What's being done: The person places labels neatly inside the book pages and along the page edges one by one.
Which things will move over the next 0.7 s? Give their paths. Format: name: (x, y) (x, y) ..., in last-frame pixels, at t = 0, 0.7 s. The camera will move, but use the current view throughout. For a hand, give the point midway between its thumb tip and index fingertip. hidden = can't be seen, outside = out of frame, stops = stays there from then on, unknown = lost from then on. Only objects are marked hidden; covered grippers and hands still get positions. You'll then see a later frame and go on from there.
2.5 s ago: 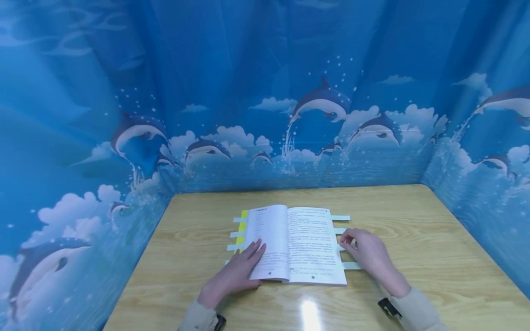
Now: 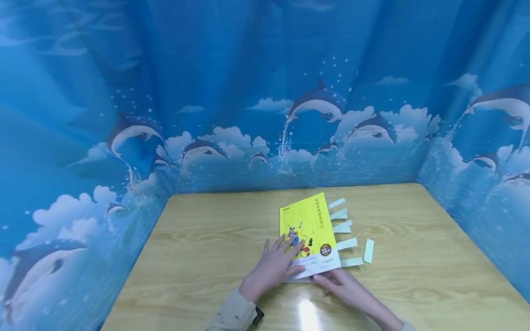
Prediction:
right hand: (313, 274) (305, 260)

